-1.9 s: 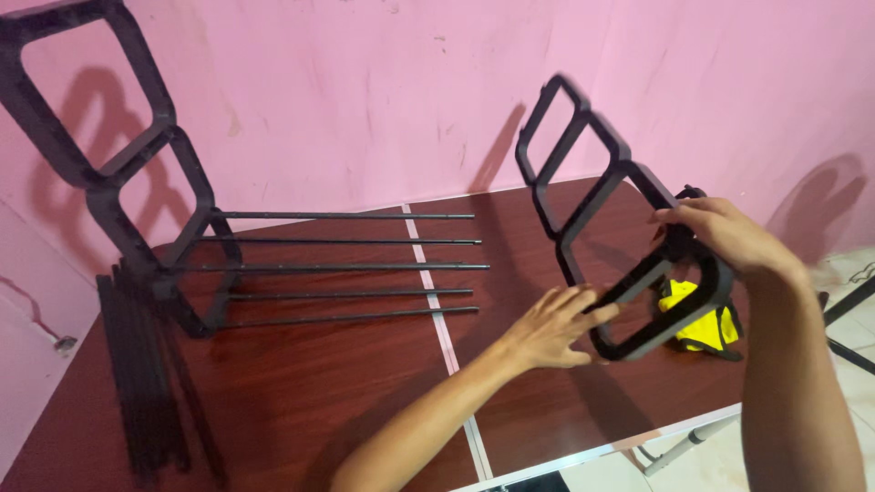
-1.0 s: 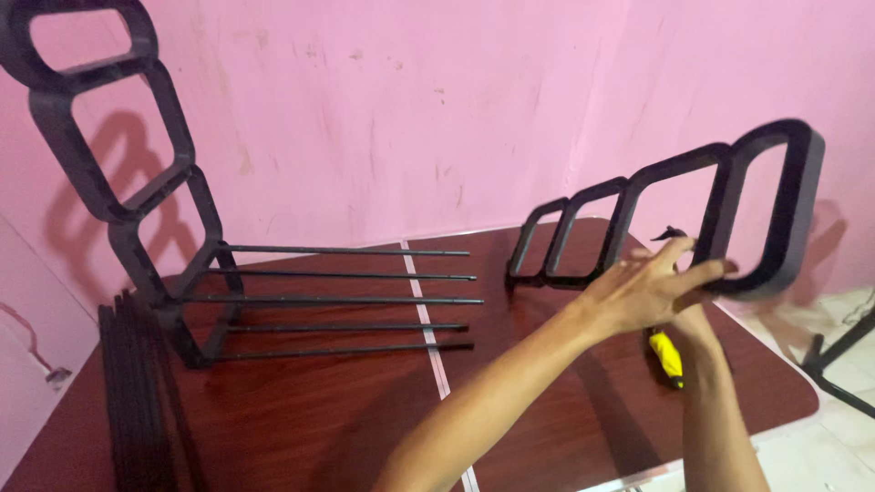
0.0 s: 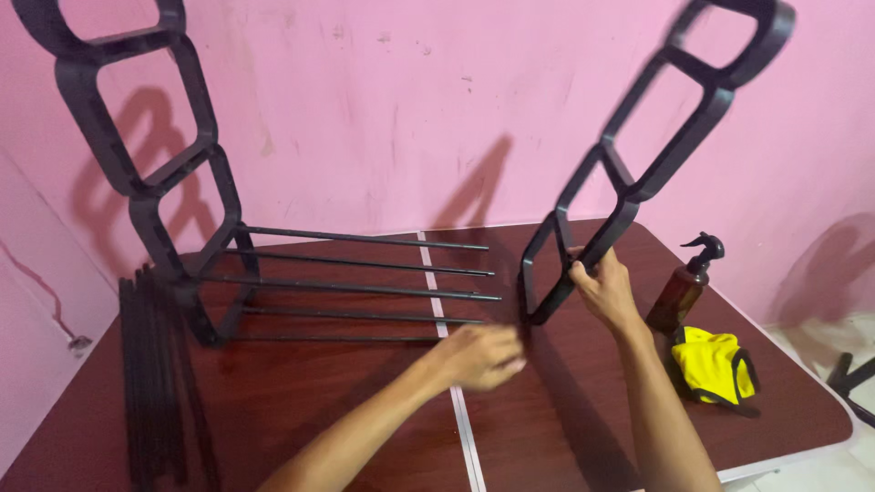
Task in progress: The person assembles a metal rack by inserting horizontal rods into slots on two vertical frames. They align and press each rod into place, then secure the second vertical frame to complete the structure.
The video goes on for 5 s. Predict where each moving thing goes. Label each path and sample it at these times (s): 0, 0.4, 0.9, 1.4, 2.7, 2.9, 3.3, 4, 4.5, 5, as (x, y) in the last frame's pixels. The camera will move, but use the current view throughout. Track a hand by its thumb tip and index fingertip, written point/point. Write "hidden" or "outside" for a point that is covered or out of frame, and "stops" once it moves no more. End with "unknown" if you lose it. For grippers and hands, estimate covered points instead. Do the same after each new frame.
black looped side frame: (629, 171) (614, 178) (590, 185) (581, 179) (566, 179) (540, 179) (533, 179) (536, 180) (523, 177) (521, 175)
left hand: (524, 365)/(512, 359) (480, 325)/(471, 323) (458, 303)/(463, 281) (459, 300)/(467, 288) (466, 294)/(469, 278) (467, 291)/(471, 283) (471, 291)/(471, 284) (474, 291)/(473, 282) stops
right hand: (575, 263)/(578, 249) (571, 259)/(578, 254) (560, 276)/(561, 252) (554, 272)/(549, 259) (542, 265)/(541, 263) (529, 261)/(527, 263) (520, 263)/(519, 252) (507, 325)/(501, 303) (504, 338)/(502, 291) (504, 337)/(494, 306)

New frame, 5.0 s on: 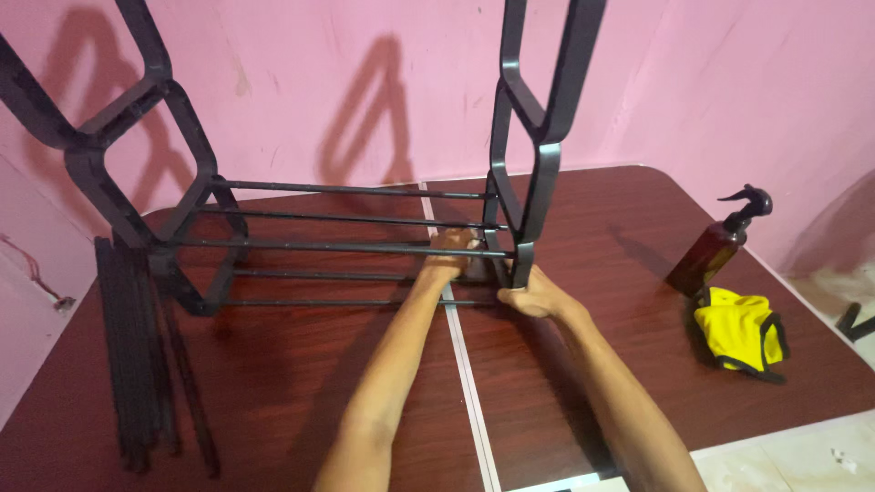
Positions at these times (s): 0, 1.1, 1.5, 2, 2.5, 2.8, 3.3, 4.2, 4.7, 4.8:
black looped side frame: (529, 112) (551, 116) (549, 117) (536, 121) (540, 115) (544, 110) (537, 109) (546, 107) (550, 115) (551, 114)
left hand: (475, 245)/(473, 234) (454, 272)/(465, 258) (451, 271)/(466, 260) (448, 277)/(471, 259) (468, 301)/(467, 294) (467, 299)/(463, 296) (470, 301)/(465, 297) (474, 301)/(471, 289) (472, 302)/(484, 285) (472, 303)/(485, 287)
right hand: (503, 296)/(492, 262) (509, 300)/(500, 255) (506, 302)/(494, 257) (500, 303)/(491, 262) (499, 300)/(494, 260) (499, 298)/(491, 260) (503, 296)/(491, 266) (511, 294)/(500, 282) stops

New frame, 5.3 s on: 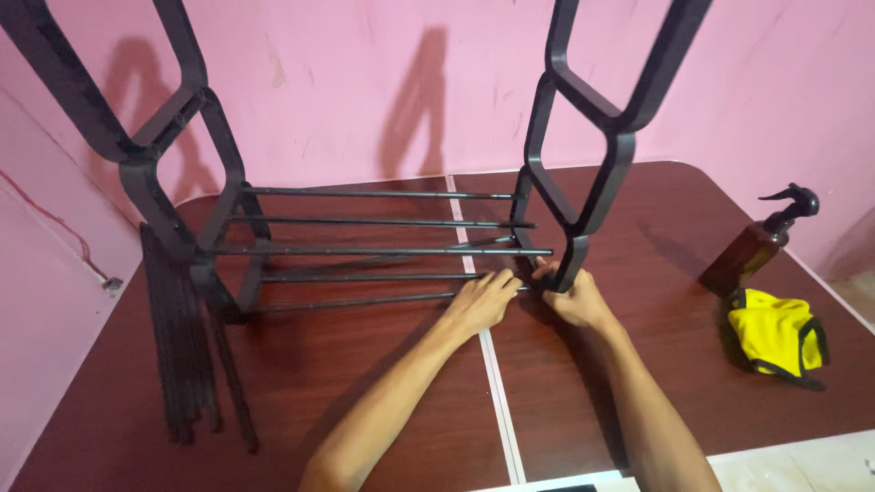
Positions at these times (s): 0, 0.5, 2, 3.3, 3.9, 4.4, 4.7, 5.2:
black looped side frame: (589, 101) (574, 103) (570, 101) (570, 107) (581, 101) (577, 103) (568, 104) (563, 102)
left hand: (509, 291)/(515, 281) (508, 292)/(516, 284) (497, 272)/(503, 266) (492, 266)/(502, 254) (508, 287)/(505, 276) (508, 285)/(505, 275) (506, 284)/(503, 276) (448, 252)/(442, 250)
right hand: (548, 289)/(540, 271) (535, 274)/(529, 263) (533, 271)/(528, 262) (530, 277)/(527, 256) (535, 270)/(530, 255) (531, 265)/(529, 252) (530, 269)/(527, 259) (521, 271)/(538, 242)

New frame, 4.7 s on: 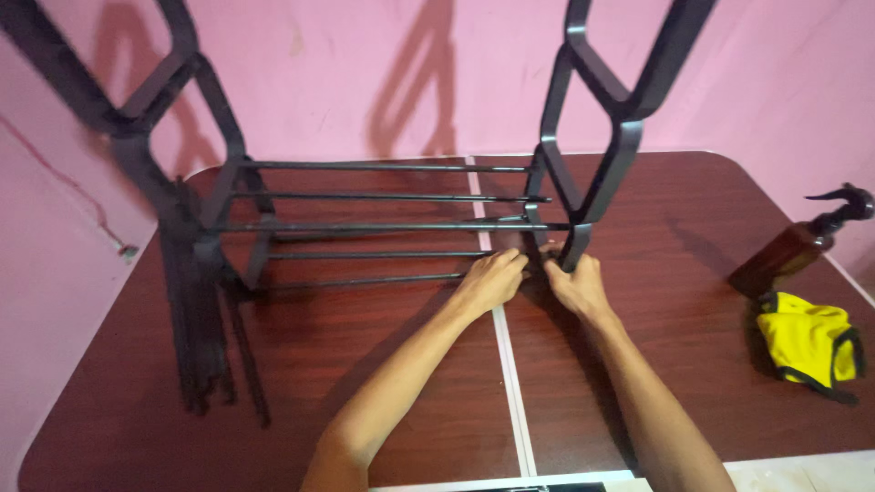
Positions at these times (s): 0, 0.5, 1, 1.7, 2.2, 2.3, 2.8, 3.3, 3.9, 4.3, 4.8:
black looped side frame: (602, 85) (597, 82) (575, 90) (575, 90) (575, 90) (575, 90) (575, 90) (575, 90) (575, 90) (575, 90) (622, 85)
black side frame with attached rods: (159, 93) (159, 93) (159, 93) (159, 93) (179, 94) (184, 97) (180, 97) (165, 97) (195, 99) (188, 111) (176, 102)
thin black metal rod: (402, 227) (402, 227) (391, 237) (416, 231) (421, 225) (421, 225) (418, 225) (415, 221) (439, 220) (404, 227) (404, 227)
left hand: (523, 274)/(519, 266) (464, 239)/(457, 237) (364, 277)/(354, 237) (172, 298)/(157, 274) (231, 220)/(234, 210) (249, 225)/(249, 219) (261, 235)/(259, 229) (263, 238)/(261, 233) (260, 239)/(260, 235) (260, 233)/(259, 230) (203, 337)/(193, 342)
right hand: (549, 260)/(546, 249) (540, 261)/(559, 232) (573, 281)/(589, 270) (342, 241)/(337, 225) (320, 235)/(311, 227) (319, 230)/(309, 225) (308, 227)/(307, 221) (303, 221)/(300, 216) (370, 243)/(352, 219) (560, 330)/(554, 326) (556, 272)/(572, 237)

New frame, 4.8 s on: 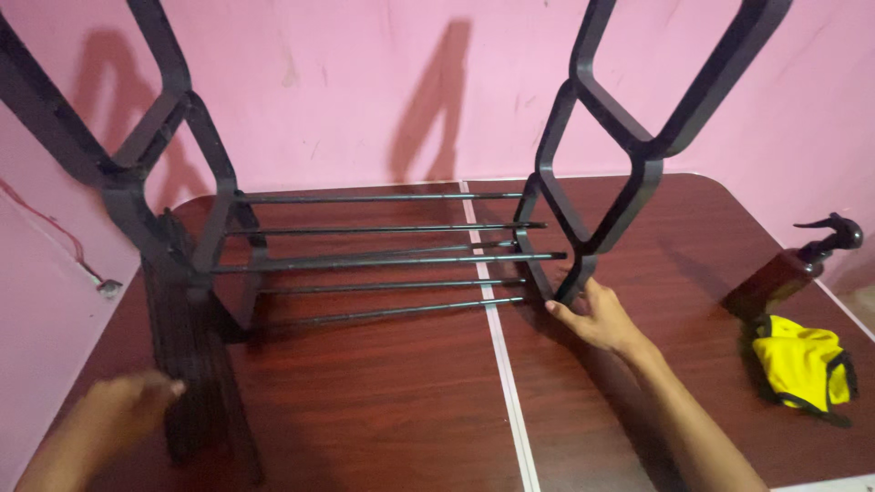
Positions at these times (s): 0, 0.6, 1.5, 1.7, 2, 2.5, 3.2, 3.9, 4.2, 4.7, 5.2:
black looped side frame: (614, 120) (620, 113) (606, 112) (605, 113) (611, 114) (616, 117) (578, 120) (608, 111) (590, 108) (596, 112) (602, 110)
black side frame with attached rods: (152, 134) (145, 122) (140, 139) (142, 138) (135, 141) (137, 141) (136, 143) (124, 139) (137, 135) stops
left hand: (180, 381)/(169, 387) (517, 287)/(516, 268) (515, 285)/(516, 280) (516, 284)/(513, 284) (520, 277)/(516, 272) (515, 277)/(516, 273) (521, 275)/(523, 268) (495, 304)/(507, 289) (505, 301)/(511, 290) stops
right hand: (551, 302)/(565, 265) (553, 298)/(565, 286) (558, 294)/(570, 280) (557, 294)/(570, 283) (558, 295)/(571, 289) (561, 297)/(575, 293) (552, 307)/(548, 278) (555, 301)/(552, 282) (544, 296)/(545, 274) (544, 285)/(547, 274) (547, 279)/(549, 270)

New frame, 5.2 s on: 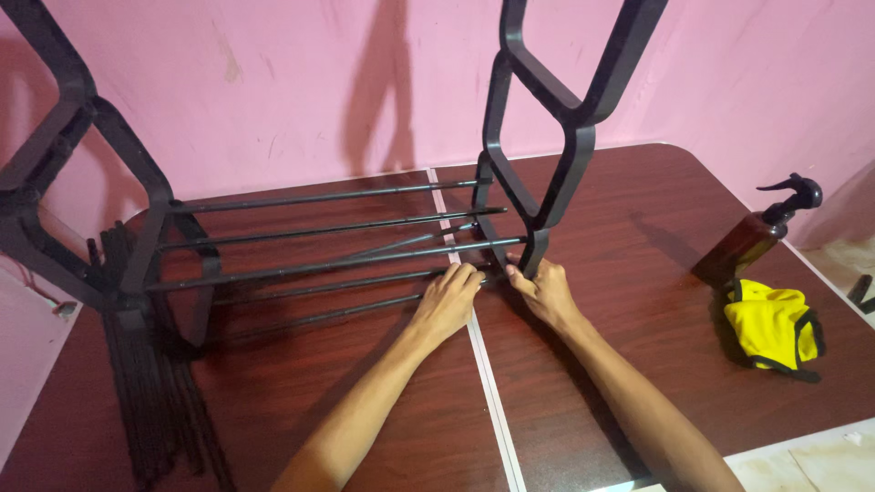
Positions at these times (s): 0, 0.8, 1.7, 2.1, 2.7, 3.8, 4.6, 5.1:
black looped side frame: (547, 87) (535, 85) (538, 89) (540, 91) (545, 94) (535, 97) (561, 92) (521, 153)
left hand: (473, 290)/(478, 278) (469, 291)/(480, 280) (449, 266)/(452, 263) (451, 263)/(451, 259) (452, 261)/(453, 259) (455, 262)/(461, 254) (454, 278)/(448, 254) (536, 380)/(525, 317)
right hand: (509, 267)/(512, 258) (504, 262)/(511, 261) (495, 290)/(495, 257) (498, 295)/(497, 256) (502, 294)/(500, 251) (505, 294)/(496, 257) (504, 299)/(512, 248) (566, 332)/(577, 255)

